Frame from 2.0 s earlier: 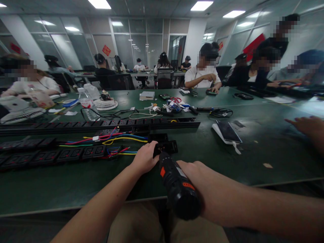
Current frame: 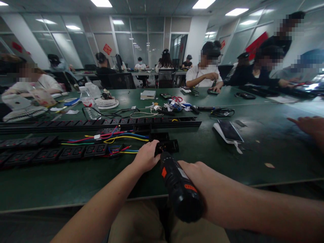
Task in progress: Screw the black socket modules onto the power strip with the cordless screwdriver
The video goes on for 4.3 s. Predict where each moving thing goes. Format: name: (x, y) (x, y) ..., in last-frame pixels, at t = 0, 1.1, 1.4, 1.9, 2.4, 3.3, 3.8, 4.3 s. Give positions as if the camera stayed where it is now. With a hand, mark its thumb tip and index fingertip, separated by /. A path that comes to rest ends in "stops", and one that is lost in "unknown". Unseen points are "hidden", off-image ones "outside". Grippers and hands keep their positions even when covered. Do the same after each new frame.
black and orange cordless screwdriver: (180, 187) (180, 190) (179, 189) (179, 189) (180, 189) (185, 184) (189, 184) (192, 183)
right hand: (186, 201)/(178, 185) (187, 204)/(179, 187) (186, 203)/(178, 188) (186, 203)/(177, 188) (186, 203)/(178, 187) (188, 201)/(175, 183) (186, 195)/(172, 178) (187, 193)/(171, 174)

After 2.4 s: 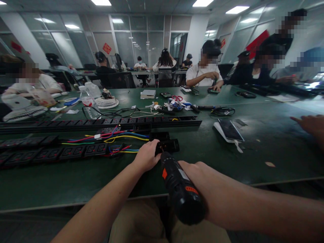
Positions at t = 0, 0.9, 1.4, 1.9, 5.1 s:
black and orange cordless screwdriver: (181, 188) (186, 184) (190, 183) (193, 182) hidden
right hand: (187, 202)/(179, 186) (189, 201)/(176, 182) (187, 194)/(173, 177) (188, 192)/(172, 174) unknown

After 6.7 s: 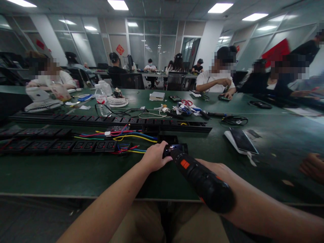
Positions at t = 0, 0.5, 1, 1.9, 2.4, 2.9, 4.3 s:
right hand: (198, 191)/(184, 174) (200, 191)/(194, 183) (200, 190)/(194, 182) (198, 192)/(182, 171) (198, 194)/(183, 176) (199, 193)/(182, 175) (200, 195)/(186, 179)

